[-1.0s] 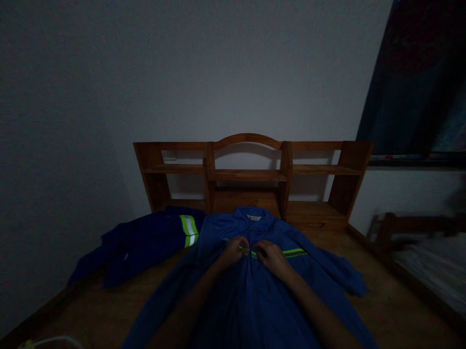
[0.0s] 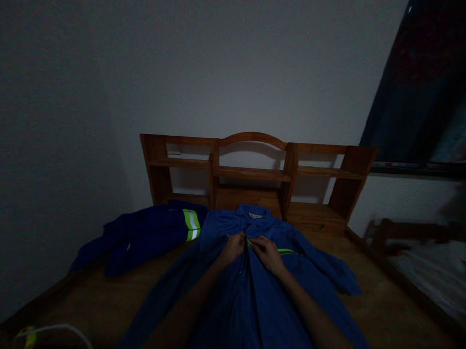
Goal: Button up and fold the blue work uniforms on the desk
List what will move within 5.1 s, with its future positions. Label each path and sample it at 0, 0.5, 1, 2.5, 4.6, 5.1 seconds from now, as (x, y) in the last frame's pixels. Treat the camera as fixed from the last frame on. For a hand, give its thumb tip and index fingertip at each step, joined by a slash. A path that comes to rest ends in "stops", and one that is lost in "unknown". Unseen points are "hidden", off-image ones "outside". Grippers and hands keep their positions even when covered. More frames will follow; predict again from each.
blue work shirt with thin neon chest stripe: (249, 285) (251, 287) (250, 290) (250, 287) (252, 289) (269, 283)
left hand: (242, 244)/(246, 243) (248, 238)/(249, 238) (249, 242)/(251, 240) (250, 241)/(245, 236) (202, 222)/(196, 226) (204, 217)/(202, 220)

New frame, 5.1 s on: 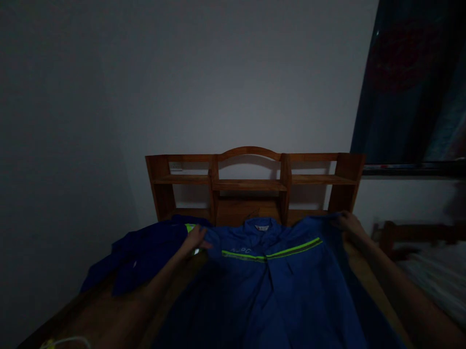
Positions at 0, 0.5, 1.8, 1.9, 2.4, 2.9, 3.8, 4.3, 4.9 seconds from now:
blue work shirt with thin neon chest stripe: (271, 293) (258, 291) (255, 295) (256, 291) (257, 294) (255, 299) (255, 302) stops
left hand: (206, 230)/(204, 232) (197, 225)/(197, 215) (251, 274)/(255, 268) (252, 273)/(255, 269) (255, 273)/(255, 270) (257, 265)/(257, 272) (257, 274)/(252, 273) (259, 273)/(253, 272) (257, 272)/(254, 268)

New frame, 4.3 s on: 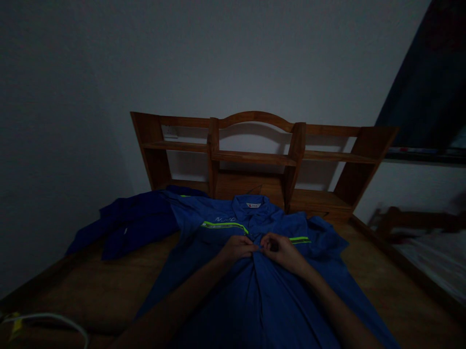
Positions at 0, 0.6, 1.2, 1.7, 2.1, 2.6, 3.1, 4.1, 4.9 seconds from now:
left hand: (260, 248)/(253, 247) (259, 247)/(255, 243) (258, 249)/(258, 243) (261, 247)/(261, 243) (264, 248)/(261, 244) (266, 251)/(260, 248) (265, 254)/(263, 249) (263, 253)/(259, 254) (262, 249)/(257, 253)
right hand: (263, 251)/(262, 246) (263, 251)/(262, 247) (265, 245)/(264, 247) (268, 245)/(267, 248) (267, 249)/(267, 251) (267, 241)/(266, 246) (267, 243)/(265, 246) (268, 250)/(269, 254) (266, 251)/(268, 253)

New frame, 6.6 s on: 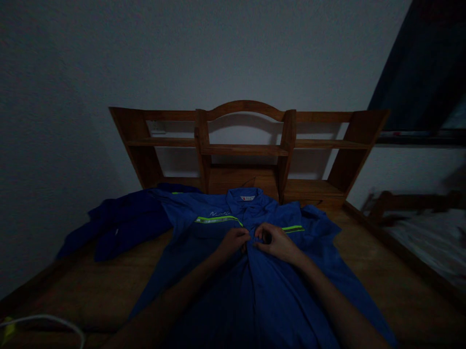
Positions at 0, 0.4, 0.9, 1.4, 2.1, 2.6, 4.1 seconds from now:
left hand: (249, 237)/(248, 243) (250, 237)/(247, 244) (255, 238)/(249, 244) (255, 239)/(249, 244) (248, 226)/(246, 230) (246, 215)/(245, 210) (252, 200)/(249, 208)
right hand: (257, 245)/(257, 237) (256, 244)/(257, 237) (255, 245)/(257, 238) (256, 245)/(258, 238) (254, 247)/(260, 240) (280, 217)/(277, 218) (293, 208)/(289, 211)

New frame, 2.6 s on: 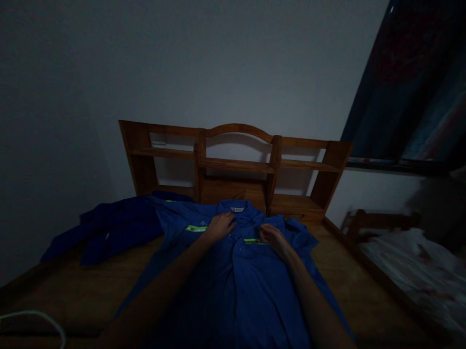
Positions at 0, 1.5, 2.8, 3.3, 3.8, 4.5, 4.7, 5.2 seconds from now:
blue work shirt with thin neon chest stripe: (234, 278) (235, 270) (228, 273) (236, 255) (239, 252) (242, 259) stops
left hand: (234, 225)/(233, 221) (241, 211)/(238, 218) (182, 227)/(186, 220) (182, 198)/(187, 203) (199, 215)/(199, 199) (239, 257)/(240, 252) (243, 257)/(241, 252) (245, 255)/(243, 254)
right hand: (264, 227)/(262, 229) (276, 220)/(272, 223) (284, 234)/(284, 228) (319, 182)/(318, 183) (292, 211)/(291, 203) (256, 257)/(246, 258) (256, 258)/(247, 260) (248, 254)/(243, 252)

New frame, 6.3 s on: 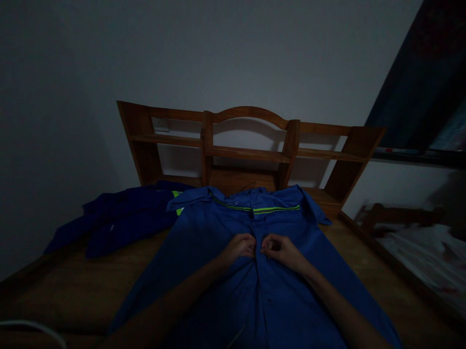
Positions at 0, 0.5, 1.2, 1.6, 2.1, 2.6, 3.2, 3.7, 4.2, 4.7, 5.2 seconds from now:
left hand: (259, 243)/(258, 245) (258, 251)/(254, 243) (257, 249)/(258, 242) (263, 255)/(259, 246) (259, 250)/(258, 244) stops
right hand: (263, 252)/(263, 248) (263, 253)/(263, 249) (264, 246)/(264, 250) (264, 246)/(264, 249) (268, 237)/(266, 244) (265, 246)/(264, 245) (263, 251)/(262, 242) stops

